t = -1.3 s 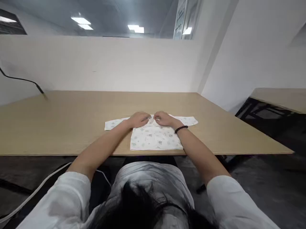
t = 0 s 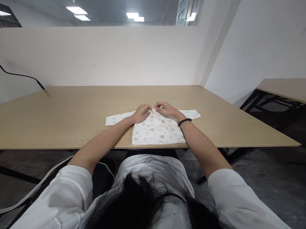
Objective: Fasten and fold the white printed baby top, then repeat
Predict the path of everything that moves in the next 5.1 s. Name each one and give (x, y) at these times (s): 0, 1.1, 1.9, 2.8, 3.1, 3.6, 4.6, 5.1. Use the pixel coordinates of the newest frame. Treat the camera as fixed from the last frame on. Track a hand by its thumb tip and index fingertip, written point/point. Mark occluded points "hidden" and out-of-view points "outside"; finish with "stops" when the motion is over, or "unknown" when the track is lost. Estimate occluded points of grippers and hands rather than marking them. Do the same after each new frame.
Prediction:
left hand: (149, 114)/(152, 112) (152, 115)/(152, 116) (152, 115)/(150, 117) (150, 116)/(151, 117) (150, 116)/(151, 116) (150, 115)/(151, 116) (151, 120)/(152, 120) (156, 123)/(155, 122)
right hand: (157, 111)/(155, 111) (153, 115)/(156, 112) (153, 117)/(153, 115) (155, 116)/(154, 117) (153, 116)/(155, 115) (152, 118)/(157, 117) (157, 119)/(161, 119) (158, 120)/(160, 119)

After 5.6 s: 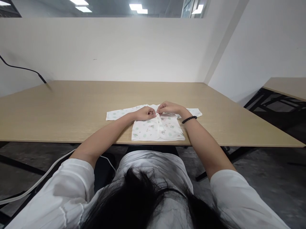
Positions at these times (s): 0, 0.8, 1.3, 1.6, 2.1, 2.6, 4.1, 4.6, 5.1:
left hand: (158, 117)/(153, 119) (153, 119)/(152, 118) (155, 118)/(155, 116) (155, 119)/(156, 118) (151, 115)/(151, 114) (150, 120)/(150, 119) (156, 123)/(153, 122) (155, 121)/(152, 121) (154, 121)/(155, 117)
right hand: (159, 114)/(160, 116) (158, 116)/(158, 118) (158, 117)/(158, 117) (156, 119)/(159, 116) (153, 124)/(158, 120) (154, 123)/(158, 120) (160, 121)/(157, 118) (157, 123)/(156, 117) (156, 124)/(160, 117)

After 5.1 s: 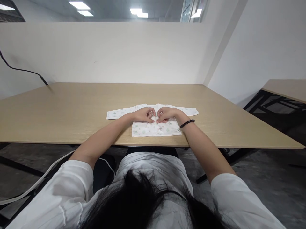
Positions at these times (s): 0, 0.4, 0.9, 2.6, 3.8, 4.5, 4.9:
white printed baby top: (155, 121) (154, 121) (154, 121) (154, 120) (151, 110) (151, 116) (152, 116)
left hand: (154, 123)/(155, 119) (154, 117)/(156, 111) (155, 117)/(154, 108) (113, 109)/(118, 109) (123, 114)/(124, 110) (117, 116)/(111, 114) (115, 114)/(112, 114)
right hand: (156, 125)/(160, 118) (156, 132)/(161, 130) (161, 137)/(162, 136) unknown

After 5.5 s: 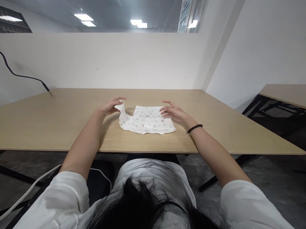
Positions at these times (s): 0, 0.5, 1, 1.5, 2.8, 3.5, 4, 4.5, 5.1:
left hand: (124, 104)/(127, 100) (138, 103)/(143, 101) (143, 122)/(144, 117) (150, 135)/(153, 120) (137, 117)/(136, 119) (137, 115)/(135, 107) (145, 118)/(145, 110) (149, 130)/(149, 122) (133, 130)/(132, 131)
right hand: (164, 109)/(163, 103) (159, 113)/(160, 112) (156, 122)/(154, 114) (152, 131)/(151, 119) (176, 116)/(174, 118) (170, 113)/(174, 105) (161, 118)/(163, 108) (155, 130)/(156, 120) (176, 128)/(180, 132)

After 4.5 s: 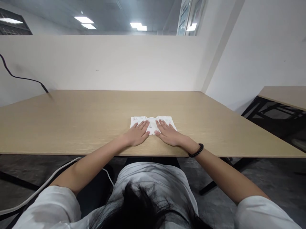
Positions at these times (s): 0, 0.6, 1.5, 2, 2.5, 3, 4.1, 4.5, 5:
white printed baby top: (153, 126) (153, 125) (153, 128) (153, 128) (153, 135) (152, 140) (154, 145) (154, 145) (155, 151)
left hand: (149, 133)/(149, 123) (133, 133)/(131, 133) (148, 148)/(143, 132) (159, 153)/(156, 135) (156, 156)/(153, 143) (132, 153)/(139, 144) (126, 155)/(134, 146) (128, 157)/(136, 146) (125, 160)/(135, 156)
right hand: (155, 132)/(156, 122) (176, 130)/(180, 134) (165, 140)/(170, 130) (154, 147)/(158, 131) (158, 149)/(160, 142) (173, 157)/(170, 146) (174, 134)/(176, 135) (173, 138)/(173, 130) (187, 160)/(175, 155)

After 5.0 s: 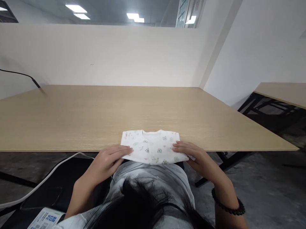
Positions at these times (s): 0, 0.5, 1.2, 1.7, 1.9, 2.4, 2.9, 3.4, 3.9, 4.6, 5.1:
white printed baby top: (153, 147) (154, 197) (154, 199) (155, 192) (155, 192) (157, 189) (154, 190) (153, 192) (152, 189) (151, 185) (152, 179)
left hand: (123, 157)/(133, 153) (120, 206)/(130, 203) (151, 191)/(156, 189) (152, 178)/(152, 179) (152, 175)/(151, 176) (149, 194)/(153, 185) (150, 177)/(152, 180) (153, 185)/(149, 186) (146, 183)/(145, 183) (141, 184)/(150, 183) (153, 179)/(153, 177)
right hand: (184, 156)/(173, 151) (206, 227)/(185, 205) (161, 189)/(158, 188) (162, 173)/(160, 173) (162, 173)/(159, 172) (171, 167)/(169, 167) (162, 182)/(161, 180) (156, 189)/(156, 186) (166, 186)/(164, 181) (158, 178)/(157, 181) (158, 178)/(156, 179)

